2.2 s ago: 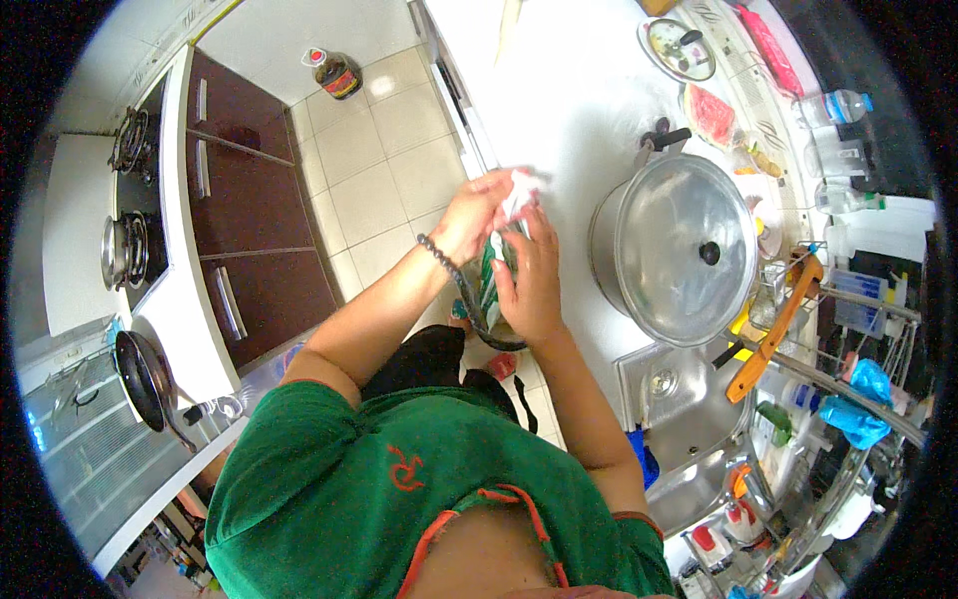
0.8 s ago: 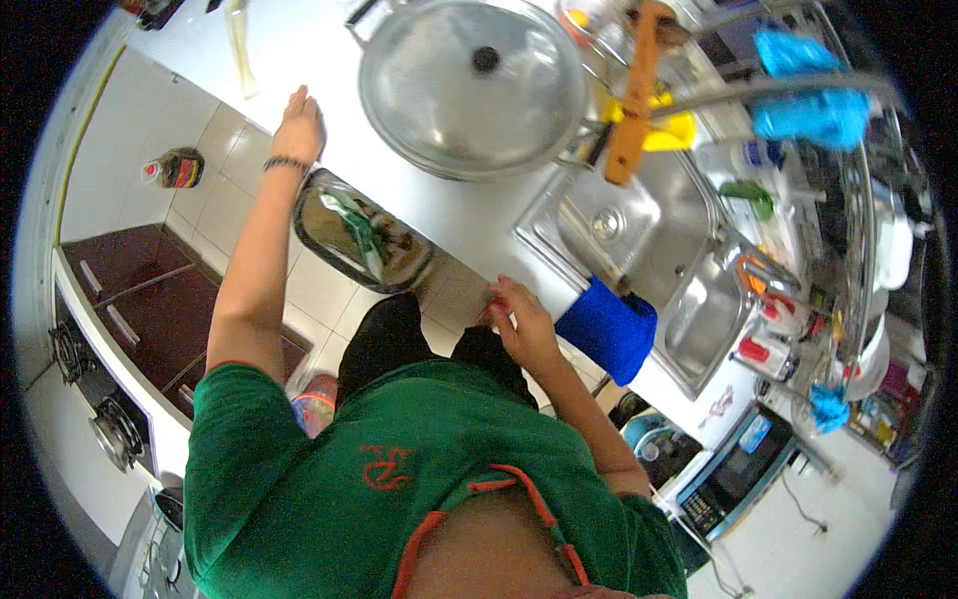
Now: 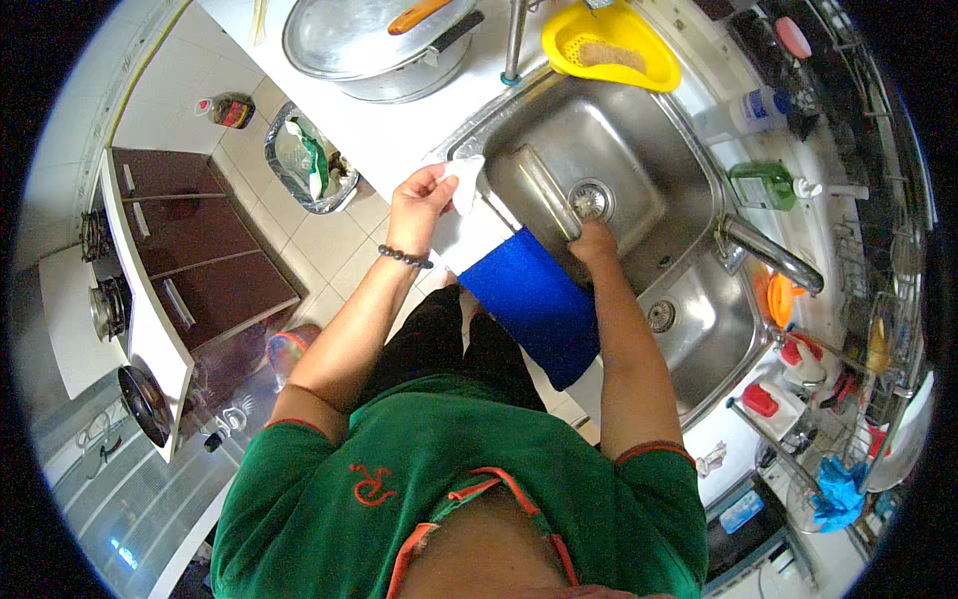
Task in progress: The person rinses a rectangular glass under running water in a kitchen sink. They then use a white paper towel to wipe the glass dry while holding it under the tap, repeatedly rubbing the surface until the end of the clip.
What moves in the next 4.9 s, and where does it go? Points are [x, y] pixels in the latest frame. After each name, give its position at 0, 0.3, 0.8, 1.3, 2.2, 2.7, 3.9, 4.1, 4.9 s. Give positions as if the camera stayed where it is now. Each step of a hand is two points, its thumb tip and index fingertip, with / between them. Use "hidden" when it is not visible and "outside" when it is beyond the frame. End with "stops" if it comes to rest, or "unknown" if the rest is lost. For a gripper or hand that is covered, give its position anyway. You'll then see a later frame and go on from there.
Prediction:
white paper towel: [464, 181] [504, 152] [563, 120] [590, 139] [623, 135] [599, 163] [605, 153] [604, 142] [580, 133]
long clear rectangular glass tray: [548, 192] [580, 190] [629, 228] [643, 230] [645, 233] [631, 250] [635, 242] [628, 232] [611, 215]
left hand: [453, 179]/[456, 169] [497, 148]/[500, 142] [550, 115]/[557, 113] [577, 137]/[582, 135] [623, 136]/[634, 118] [619, 150]/[617, 147] [606, 161]/[618, 144] [607, 165]/[609, 144] [592, 126]/[592, 118]
right hand: [572, 246]/[587, 225] [599, 258]/[618, 236] [640, 312]/[664, 293] [684, 296]/[701, 277] [625, 307]/[630, 288] [621, 323]/[628, 298] [622, 322]/[628, 303] [616, 320]/[625, 298] [599, 306]/[611, 288]

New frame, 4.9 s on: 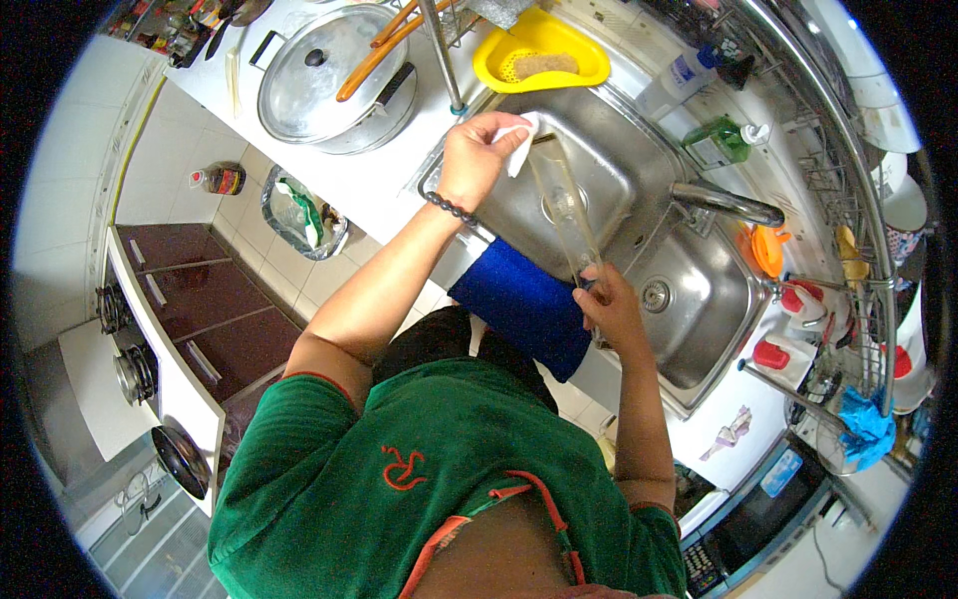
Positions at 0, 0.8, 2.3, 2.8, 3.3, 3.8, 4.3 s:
white paper towel: [518, 144] [574, 187] [579, 158] [571, 150] hidden hidden hidden
long clear rectangular glass tray: [566, 210] [557, 180] [554, 205] [545, 208] [547, 195] [573, 183] [579, 187]
left hand: [526, 135]/[526, 128] [533, 142]/[578, 178] [558, 166]/[577, 181] [545, 169]/[566, 180] [550, 157]/[570, 170] [581, 148]/[591, 157] [587, 150]/[597, 160]
right hand: [577, 295]/[585, 277] [595, 221]/[590, 215] [590, 152]/[591, 147] [567, 172]/[570, 156] [546, 201]/[548, 198] [540, 243]/[542, 237] [554, 234]/[557, 223]

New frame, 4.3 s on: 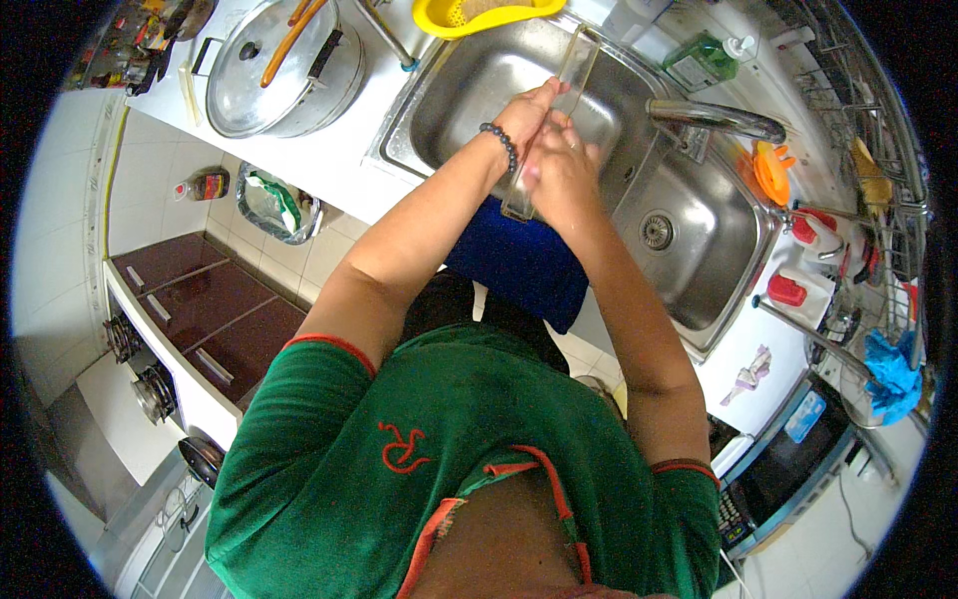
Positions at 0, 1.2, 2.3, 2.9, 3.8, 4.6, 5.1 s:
white paper towel: hidden [549, 178] [560, 190] [556, 174] hidden [628, 188] [616, 200]
long clear rectangular glass tray: [552, 123] [564, 107] [565, 92] [562, 95] [563, 82] [519, 100] [517, 95]
left hand: [554, 82]/[569, 92] [560, 57]/[582, 66] [548, 37]/[571, 42] [550, 45]/[567, 48] [556, 82]/[577, 91] [554, 106]/[546, 97] [551, 105]/[542, 90]
right hand: [529, 175]/[530, 164] [562, 191]/[544, 171] [592, 173]/[558, 174] [581, 145]/[552, 167] [573, 142]/[562, 158] [622, 193]/[623, 179] [607, 193]/[604, 194]

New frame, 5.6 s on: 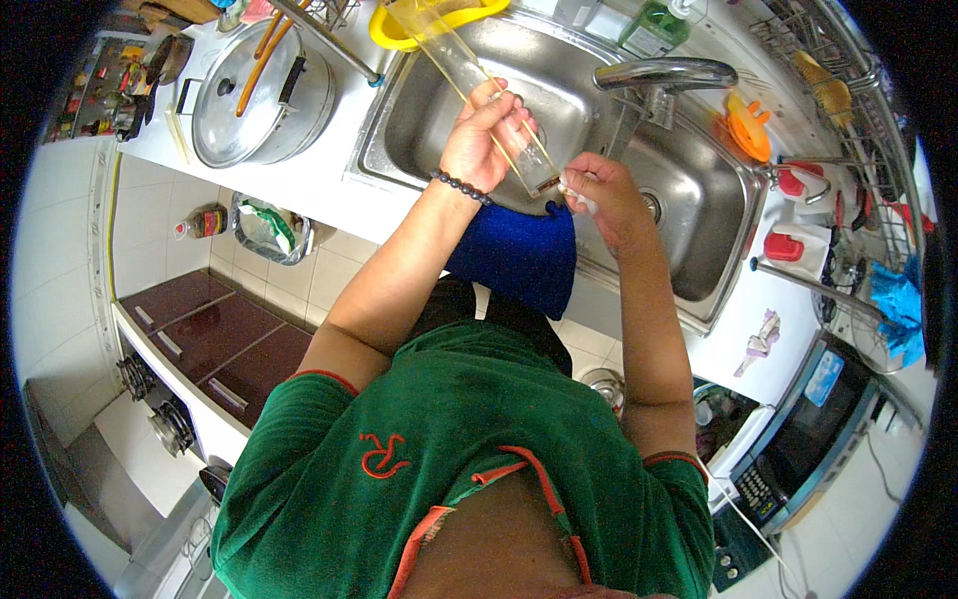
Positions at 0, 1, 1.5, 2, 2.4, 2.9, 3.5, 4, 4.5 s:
white paper towel: [578, 195] [580, 196] [579, 188] [572, 186] [588, 189] [582, 188] [542, 165] [520, 173] [511, 173]
long clear rectangular glass tray: [476, 93] [469, 94] [465, 94] [484, 81] [473, 92] [476, 102] [453, 78] [436, 75] [431, 78]
right hand: [566, 178]/[562, 177] [566, 180]/[565, 176] [558, 189]/[561, 180] [552, 188]/[554, 181] [566, 193]/[573, 185] [564, 202]/[571, 176] [525, 180]/[528, 128] unknown

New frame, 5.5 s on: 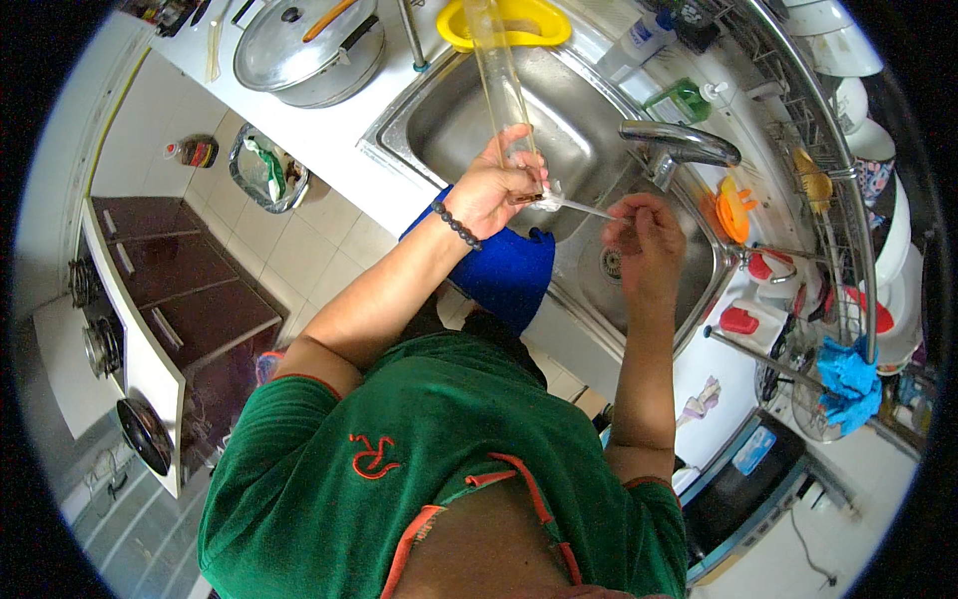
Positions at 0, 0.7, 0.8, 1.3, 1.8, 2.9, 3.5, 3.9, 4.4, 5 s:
white paper towel: [548, 198] [550, 214] [546, 210] [545, 222] [557, 187] [556, 212] [549, 219] [546, 223] [557, 240] [557, 223]
long clear rectangular glass tray: [503, 93] [507, 105] [505, 106] [512, 106] [496, 108] [526, 119] [539, 129] [546, 131] [554, 126] [540, 123]
small clear plastic fork: [590, 211] [587, 230] [573, 226] [564, 228] [583, 241] hidden hidden hidden hidden hidden
left hand: [536, 189]/[530, 131] [545, 192]/[538, 138] [543, 189]/[535, 135] [536, 184]/[536, 133] [535, 183]/[524, 136] [542, 189]/[532, 136] [525, 154]/[544, 146] [525, 154]/[548, 147] [527, 153]/[558, 155] [518, 142]/[549, 149]
right hand: [642, 207]/[628, 198] [601, 247]/[591, 229] [590, 252]/[581, 229] [560, 220]/[551, 210] [575, 200]/[571, 196] [578, 221]/[575, 212] [567, 231]/[564, 221] [562, 229]/[564, 229] [561, 229]/[562, 229] [555, 237]/[560, 216]

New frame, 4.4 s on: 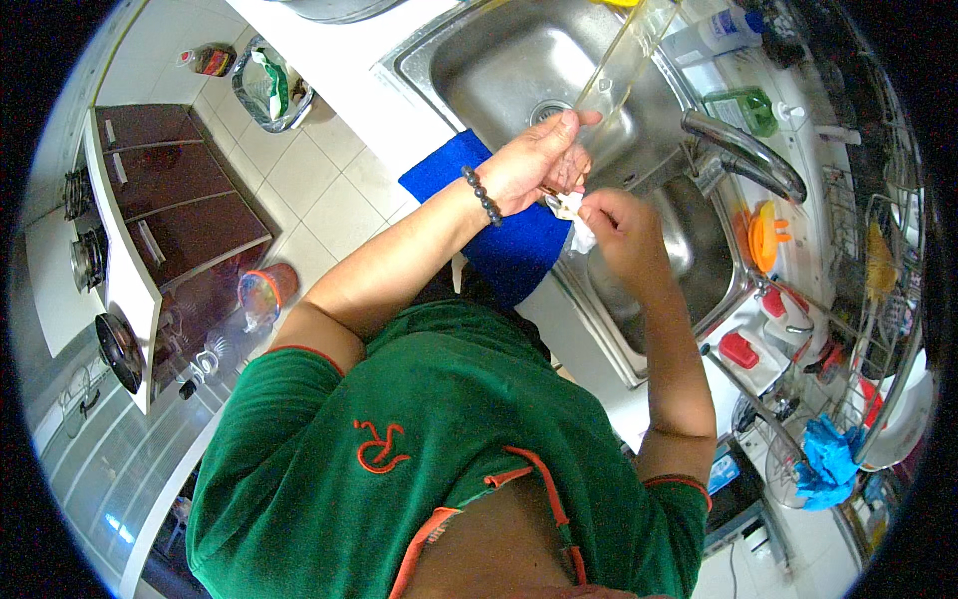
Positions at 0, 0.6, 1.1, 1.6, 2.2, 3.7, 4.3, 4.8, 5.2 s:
white paper towel: [578, 220] [583, 203] [564, 196] [576, 187] [573, 187] [569, 182] [564, 181] [560, 179] [554, 181]
long clear rectangular glass tray: [606, 93] [591, 86] [589, 91] [576, 79] [581, 84] [567, 82] stops
left hand: [568, 115]/[602, 125] [559, 100]/[593, 116] [553, 99]/[583, 114] [547, 94]/[578, 104] [549, 98]/[580, 105] [537, 91]/[570, 105] [534, 88]/[566, 101] [528, 88]/[564, 103] [522, 83]/[559, 97]
right hand: [585, 209]/[586, 209] [578, 218]/[589, 195] [578, 196]/[582, 198] [598, 198]/[596, 193] [601, 204]/[592, 194] [593, 207]/[587, 190] [588, 208]/[584, 192] [584, 196]/[577, 188] [571, 185]/[568, 180]

